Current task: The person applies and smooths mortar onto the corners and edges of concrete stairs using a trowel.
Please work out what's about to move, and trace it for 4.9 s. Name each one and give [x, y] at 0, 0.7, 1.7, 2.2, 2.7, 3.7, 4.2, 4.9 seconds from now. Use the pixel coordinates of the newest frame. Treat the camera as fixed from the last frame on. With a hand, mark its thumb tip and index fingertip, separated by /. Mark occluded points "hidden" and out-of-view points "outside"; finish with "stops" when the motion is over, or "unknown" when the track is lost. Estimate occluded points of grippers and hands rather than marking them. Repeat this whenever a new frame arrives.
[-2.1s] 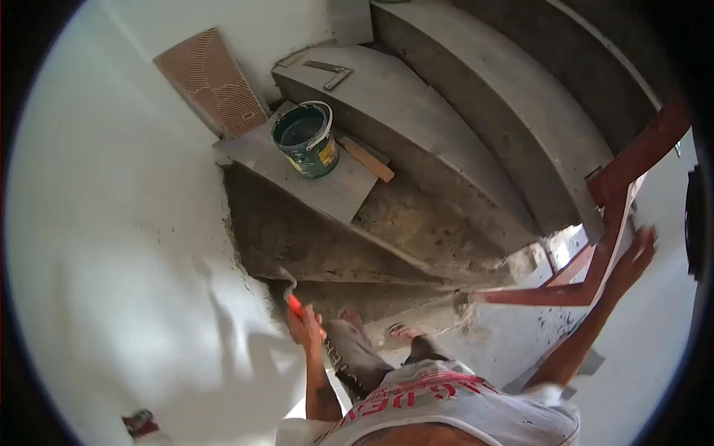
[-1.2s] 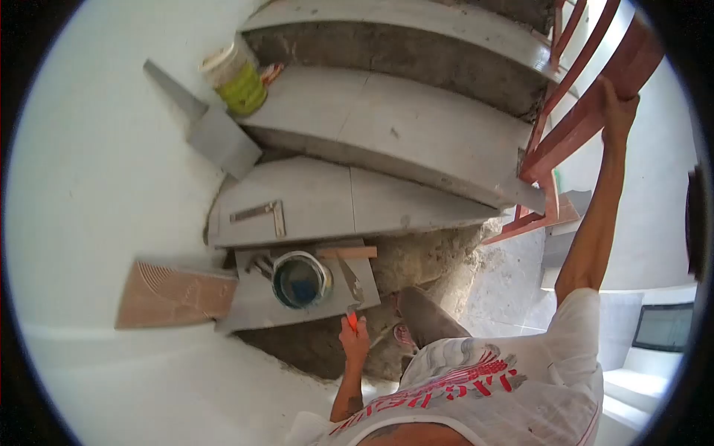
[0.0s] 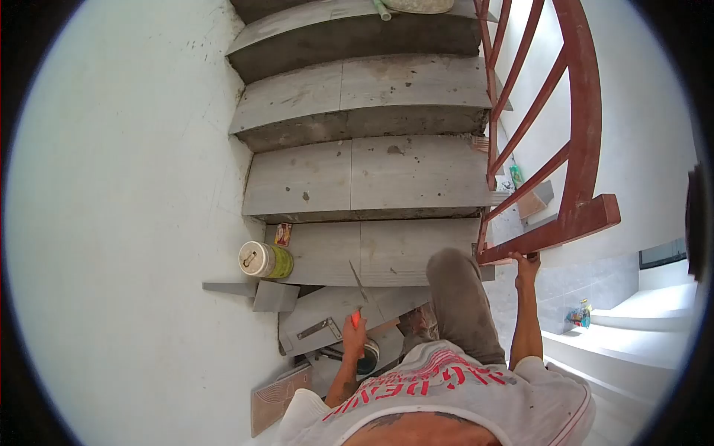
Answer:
trowel with orange handle: [361, 301] [278, 98] [258, 79] [265, 69] [265, 71] [260, 63] [263, 65] [264, 68]
left hand: [365, 318]/[356, 320] [297, 111]/[291, 115] [267, 72]/[267, 79] [263, 69]/[271, 75] stops
right hand: [513, 253]/[526, 242] [396, 60]/[402, 60] [345, 71]/[356, 64] stops

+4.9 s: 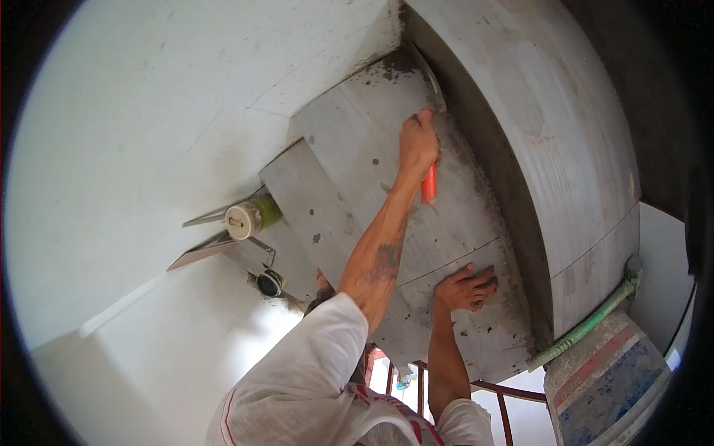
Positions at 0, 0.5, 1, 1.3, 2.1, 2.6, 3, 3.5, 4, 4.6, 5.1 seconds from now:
trowel with orange handle: [436, 109] [433, 102] [430, 110] [436, 99] [437, 109] [428, 104] [355, 130] [366, 94] [389, 134] [409, 127] [414, 109]
left hand: [425, 109]/[438, 123] [428, 99]/[431, 120] [427, 107]/[435, 129] [430, 101]/[441, 116] [429, 104]/[440, 115] [424, 100]/[436, 120] [372, 139]/[355, 145] [367, 116]/[357, 104] [384, 148]/[375, 138] [430, 130]/[421, 140] [436, 111]/[435, 124]

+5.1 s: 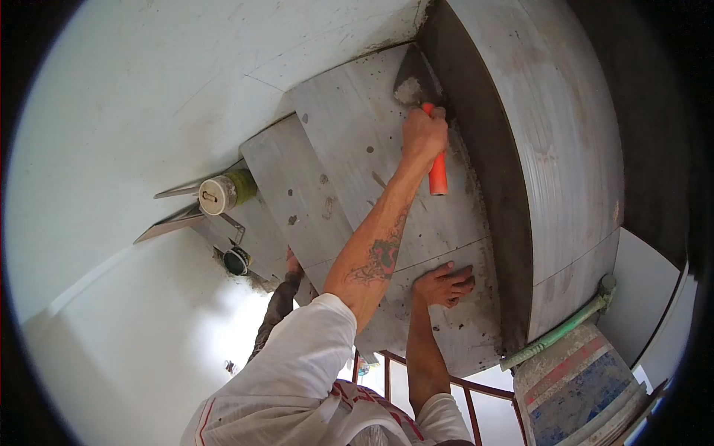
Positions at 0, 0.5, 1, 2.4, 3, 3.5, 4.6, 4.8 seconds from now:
trowel with orange handle: [423, 103] [434, 106] [440, 101] [431, 111] [443, 99] [445, 113] [409, 162] [391, 145]
left hand: [444, 109]/[440, 121] [451, 119]/[443, 122] [461, 118]/[449, 120] [452, 121]/[447, 122] [471, 125]/[463, 125] [462, 132]/[452, 126] [397, 187]/[395, 172] [390, 172]/[384, 156]

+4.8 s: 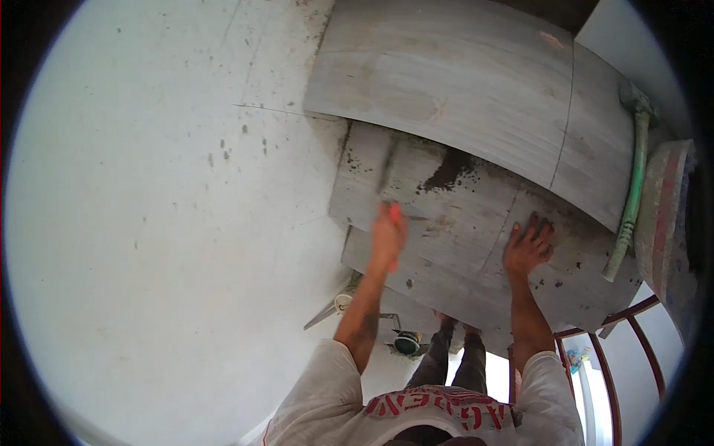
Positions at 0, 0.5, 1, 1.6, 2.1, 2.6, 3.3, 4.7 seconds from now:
trowel with orange handle: [388, 198] [444, 212] [400, 182] [357, 165] [374, 163] [488, 208] [378, 162] [370, 172]
left hand: [402, 213]/[392, 207] [453, 229]/[442, 219] [392, 208]/[390, 195] [356, 176]/[343, 175] [373, 169]/[368, 167] [480, 217]/[476, 214] [387, 164]/[380, 161] [379, 175]/[369, 174]
right hand: [520, 227]/[537, 216] [521, 228]/[538, 216] [524, 227]/[541, 218] [519, 268]/[536, 259] [414, 370]/[419, 365] [423, 369]/[428, 364] [407, 361]/[412, 356] [407, 358]/[415, 351]

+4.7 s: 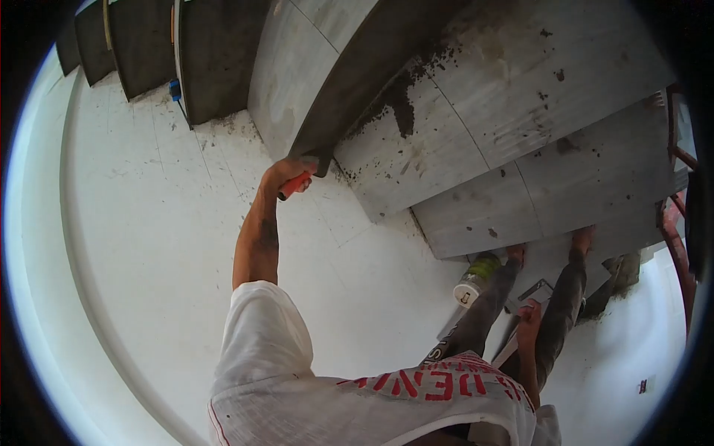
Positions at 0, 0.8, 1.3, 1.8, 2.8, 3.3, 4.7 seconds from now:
trowel with orange handle: [309, 172] [308, 168] [327, 137] [372, 88] [314, 166] [329, 146] [385, 22]
left hand: [315, 169]/[312, 173] [312, 166]/[311, 167] [334, 135]/[329, 139] [370, 84]/[367, 94] [307, 175]/[302, 168] [322, 147]/[311, 148] [367, 35]/[341, 28]
right hand: [527, 313]/[530, 300] [526, 312]/[530, 300] [536, 313]/[542, 297] [547, 308]/[554, 293] [524, 314]/[535, 297] [525, 311]/[534, 296] [540, 309]/[551, 293]

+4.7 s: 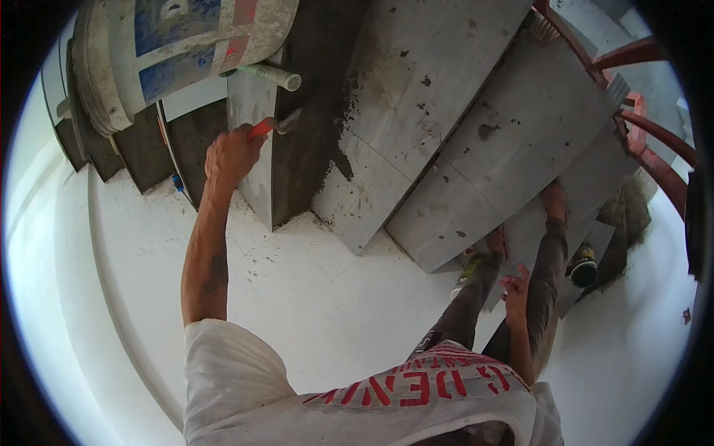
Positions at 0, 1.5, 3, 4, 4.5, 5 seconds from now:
trowel with orange handle: [273, 124] [360, 48] [338, 121] [331, 84] [362, 65] [331, 71]
left hand: [264, 138]/[253, 137] [364, 52]/[355, 59] [339, 128]/[336, 133] [328, 90]/[332, 101] [363, 72]/[356, 81] [331, 77]/[330, 90]
right hand: [511, 284]/[518, 266] [538, 275]/[549, 266] [503, 268]/[516, 254] [527, 243]/[533, 234] [537, 242]/[542, 233] [534, 238]/[541, 228]

